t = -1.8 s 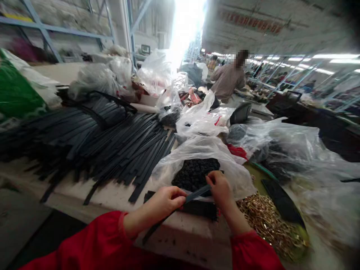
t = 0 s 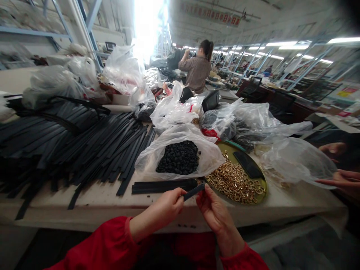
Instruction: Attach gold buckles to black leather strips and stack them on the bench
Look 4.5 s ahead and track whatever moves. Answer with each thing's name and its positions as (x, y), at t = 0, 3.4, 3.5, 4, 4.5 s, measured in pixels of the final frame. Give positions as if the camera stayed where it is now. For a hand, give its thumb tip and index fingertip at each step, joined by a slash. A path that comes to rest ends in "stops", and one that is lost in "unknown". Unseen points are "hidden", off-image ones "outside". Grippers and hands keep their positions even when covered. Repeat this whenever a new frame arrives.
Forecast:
black leather strip: (187, 197) (185, 193) (186, 186) (180, 195) (177, 197)
gold buckle: hidden (203, 184) (195, 186) (187, 198) (181, 205)
left hand: (182, 198)/(188, 201) (191, 196)/(191, 199) (190, 192)/(191, 198) (186, 202)/(182, 206) (179, 204)/(176, 210)
right hand: (205, 186)/(206, 185) (207, 177)/(204, 174) (200, 186)/(198, 182) (188, 197)/(190, 190) (183, 208)/(184, 203)

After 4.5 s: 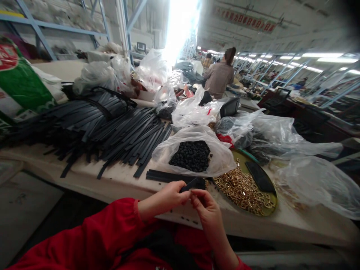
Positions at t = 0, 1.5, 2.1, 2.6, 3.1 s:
black leather strip: (187, 187) (189, 202) (190, 196) (186, 181) (184, 177)
gold buckle: (191, 194) (186, 203) (185, 197) hidden hidden
left hand: (189, 193)/(185, 198) (190, 206)/(183, 210) (185, 199)/(181, 203) (184, 185)/(185, 188) (184, 178)/(181, 182)
right hand: (193, 197)/(193, 194) (190, 203)/(188, 206) (188, 196)/(189, 202) (198, 173)/(195, 178) (199, 167)/(198, 167)

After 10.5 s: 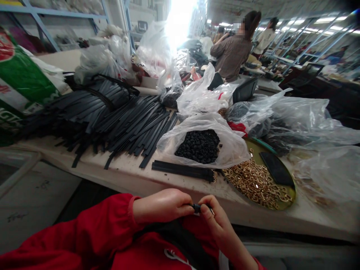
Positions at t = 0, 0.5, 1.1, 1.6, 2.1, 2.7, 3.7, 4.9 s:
black leather strip: (193, 207) (192, 206) (189, 209) (172, 223) (162, 223) (191, 208) (193, 168) hidden
gold buckle: (212, 211) (208, 211) (209, 215) hidden hidden (204, 216) hidden hidden
left hand: (192, 210)/(187, 216) (190, 211)/(183, 215) (193, 208)/(191, 218) (193, 212)/(187, 217) (194, 209)/(187, 213) (194, 210)/(190, 214) (188, 169)/(188, 170) (179, 184)/(182, 181)
right hand: (202, 207)/(199, 210) (198, 211)/(197, 212) (201, 212)/(199, 211) (195, 219)/(193, 220) (195, 212)/(193, 212) (198, 209)/(192, 205) (211, 171)/(210, 168) unknown

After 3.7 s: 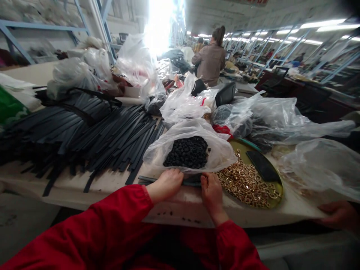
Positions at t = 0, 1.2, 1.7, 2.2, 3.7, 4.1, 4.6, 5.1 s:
black leather strip: hidden hidden hidden (139, 145) (163, 186) (166, 196) (178, 184) (180, 192)
small black keeper loop: hidden hidden hidden hidden hidden (194, 165) (198, 177) (193, 182)
left hand: (180, 181)/(180, 181) (170, 201)/(174, 196) (136, 141)/(134, 143) (142, 134)/(141, 136) (170, 181)/(176, 178) (170, 189)/(178, 185) (176, 184)/(180, 189) (178, 192)/(182, 198)

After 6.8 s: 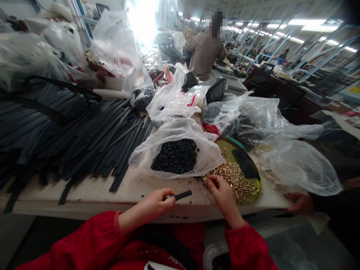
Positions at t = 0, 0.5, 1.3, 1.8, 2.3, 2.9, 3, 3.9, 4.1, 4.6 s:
black leather strip: (177, 197) (171, 200) (172, 191) (166, 196) (164, 202) (165, 206) (165, 204) (169, 215) (172, 211) (165, 188)
gold buckle: hidden (209, 177) (181, 199) (175, 206) (179, 200) (169, 203) (169, 202) (170, 216) (168, 212) hidden
left hand: (175, 200)/(177, 204) (171, 203)/(173, 208) (181, 198)/(177, 199) (174, 201)/(171, 202) (166, 206)/(165, 213) (168, 209)/(168, 208) (169, 209)/(168, 209) (171, 220)/(166, 220) (170, 216)/(164, 219) (164, 190)/(166, 193)
right hand: (204, 182)/(203, 181) (209, 176)/(208, 175) (183, 202)/(180, 188) (174, 210)/(176, 207) (184, 202)/(184, 199) (172, 202)/(173, 203) (172, 201)/(173, 202) (176, 210)/(175, 217) (170, 212)/(174, 214) (181, 168)/(180, 169)

